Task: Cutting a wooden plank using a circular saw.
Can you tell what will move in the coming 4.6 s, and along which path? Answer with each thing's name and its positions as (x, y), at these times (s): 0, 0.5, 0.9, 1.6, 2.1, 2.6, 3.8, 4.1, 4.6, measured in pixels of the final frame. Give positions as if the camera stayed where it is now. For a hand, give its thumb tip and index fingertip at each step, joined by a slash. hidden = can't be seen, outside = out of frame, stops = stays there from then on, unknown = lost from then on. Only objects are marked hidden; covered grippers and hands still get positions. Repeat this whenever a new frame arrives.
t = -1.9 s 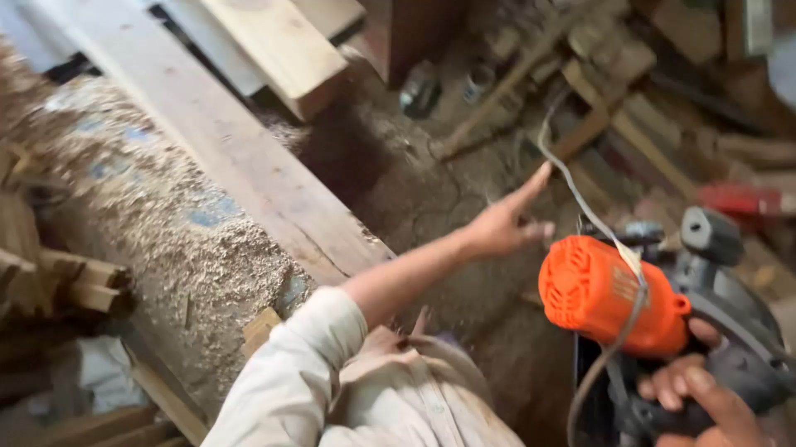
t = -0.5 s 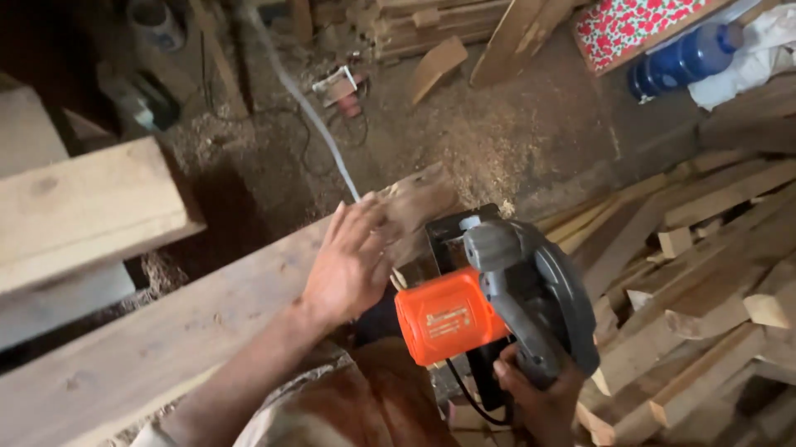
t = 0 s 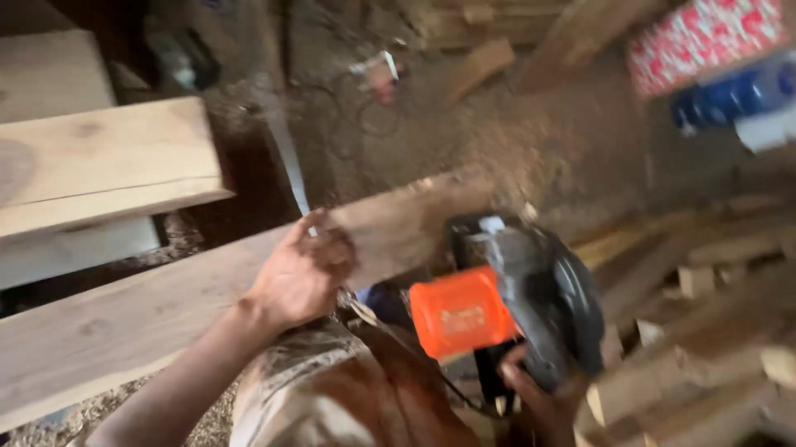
orange and grey circular saw: (507, 308) (490, 309) (497, 302) (495, 303) (495, 292) (499, 280) (499, 277) (500, 274) (499, 266)
left hand: (337, 276)/(350, 267) (434, 257)/(430, 217) (442, 247)/(437, 215) (439, 248)/(430, 218) (434, 241)/(421, 221) (434, 241)/(415, 223) (429, 232)/(415, 218) (421, 222)/(401, 177) (352, 218)/(329, 198)
right hand: (510, 361)/(520, 356) (511, 351)/(517, 334) (517, 350)/(517, 337) (516, 347)/(519, 338) (519, 335)/(522, 325) (528, 331)/(528, 317) (528, 323)/(526, 311) (531, 322)/(529, 306) (532, 317)/(528, 296)

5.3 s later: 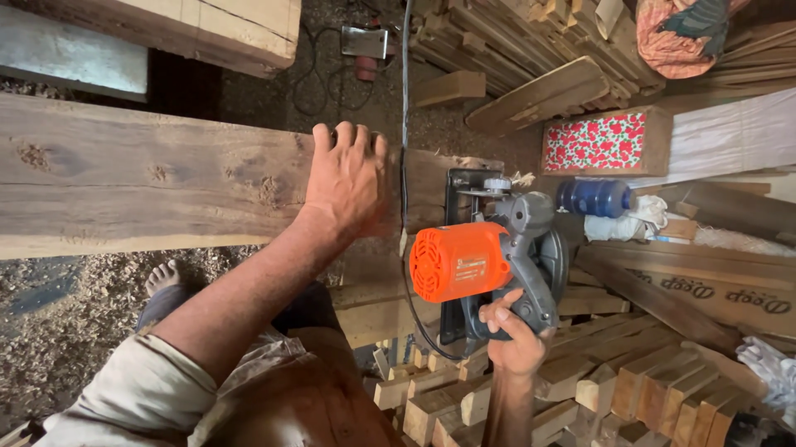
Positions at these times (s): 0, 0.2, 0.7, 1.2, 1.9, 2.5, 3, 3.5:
orange and grey circular saw: (494, 260) (494, 255) (498, 243) (496, 230) (496, 218) (498, 205) (498, 183) (504, 131)
left hand: (380, 169)/(369, 145) (381, 167)/(370, 145) (377, 164)/(371, 141) (381, 160)/(371, 131) (382, 152)/(373, 130) (378, 149)/(372, 126) stops
right hand: (505, 312)/(509, 294) (507, 307)/(511, 290) (506, 295)/(513, 274) (507, 279)/(511, 267) (504, 267)/(512, 250) (504, 249)/(511, 236) (506, 228)/(511, 215) (510, 171)/(518, 158)

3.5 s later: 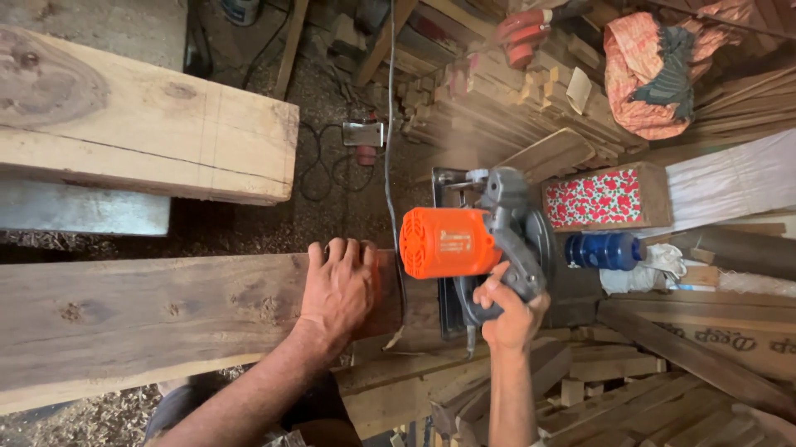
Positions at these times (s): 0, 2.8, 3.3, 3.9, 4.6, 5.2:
orange and grey circular saw: (483, 245) hidden (644, 218) (629, 225) (636, 205) (729, 237)
long grey-brown wooden plank: (246, 310) (284, 264) (282, 259) (294, 286) (259, 278) (309, 258)
left hand: (369, 271)/(363, 247) (424, 301)/(400, 215) (414, 284)/(385, 214) (390, 294)/(393, 250) (358, 303)/(374, 297) (405, 302)/(408, 280)

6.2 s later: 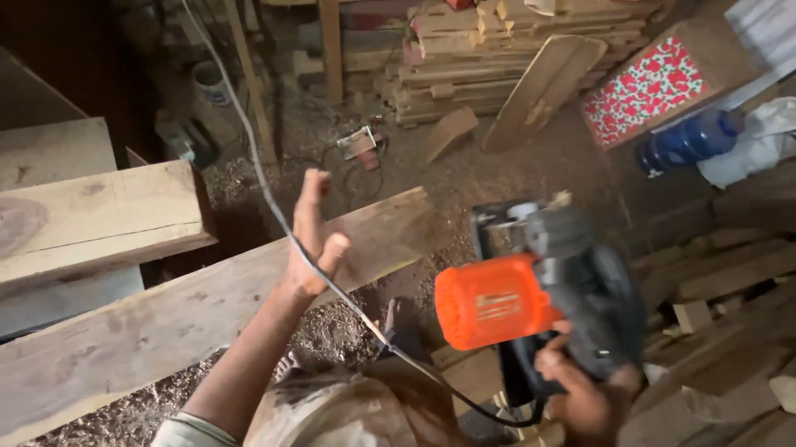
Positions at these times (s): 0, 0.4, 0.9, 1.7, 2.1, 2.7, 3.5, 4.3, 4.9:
orange and grey circular saw: (545, 302) (468, 331) (447, 317) (449, 307) (451, 299) (450, 297) (460, 286) (468, 274) (467, 279)
left hand: (342, 241)/(306, 172) (393, 272)/(382, 218) (398, 265)/(395, 223) (391, 258)/(387, 219) (388, 255)/(385, 212) (389, 250)/(385, 210) (355, 266)/(313, 206) (352, 268)/(299, 218) (349, 270)/(300, 219)
right hand: (557, 357)/(567, 325) (476, 383)/(483, 354) (467, 370)/(469, 351) (471, 361)/(472, 338) (473, 351)/(473, 328) (475, 352)/(474, 327) (489, 340)/(487, 315) (500, 330)/(497, 303) (501, 336)/(495, 305)

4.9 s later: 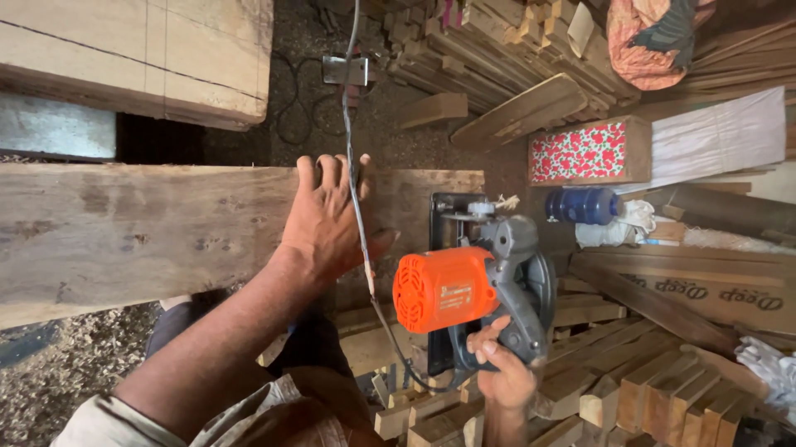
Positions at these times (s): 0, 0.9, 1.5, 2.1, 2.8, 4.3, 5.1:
orange and grey circular saw: (479, 286) (483, 273) (483, 270) (483, 274) (481, 262) (484, 215) (624, 167)
long grey-brown wooden plank: (234, 227) (234, 227) (234, 227) (234, 227) (234, 227) (234, 227) (244, 193)
left hand: (391, 236)/(360, 156) (392, 231)/(357, 151) (391, 232)/(356, 155) (390, 227)/(355, 151) (390, 226)/(354, 147) (376, 194)/(363, 141) (379, 179)/(356, 136)
right hand: (494, 347)/(500, 319) (500, 331)/(505, 307) (501, 328)/(508, 304) (503, 336)/(506, 307) (500, 320)/(505, 293) (498, 269)/(503, 244) (618, 223)/(634, 201)

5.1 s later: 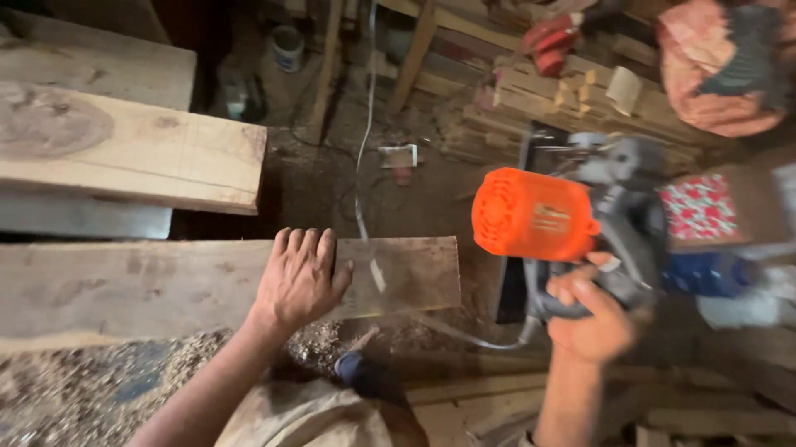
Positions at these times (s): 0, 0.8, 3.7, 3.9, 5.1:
orange and grey circular saw: (578, 223) (743, 104) (338, 155) (334, 153) (322, 142)
long grey-brown wooden plank: (230, 286) (307, 265) hidden hidden hidden
left hand: (344, 262)/(325, 229) (392, 223)/(359, 201) unknown
right hand: (587, 283)/(599, 259) (770, 179)/(779, 160) (347, 172)/(353, 171) (345, 171)/(347, 167) (403, 178)/(402, 180)

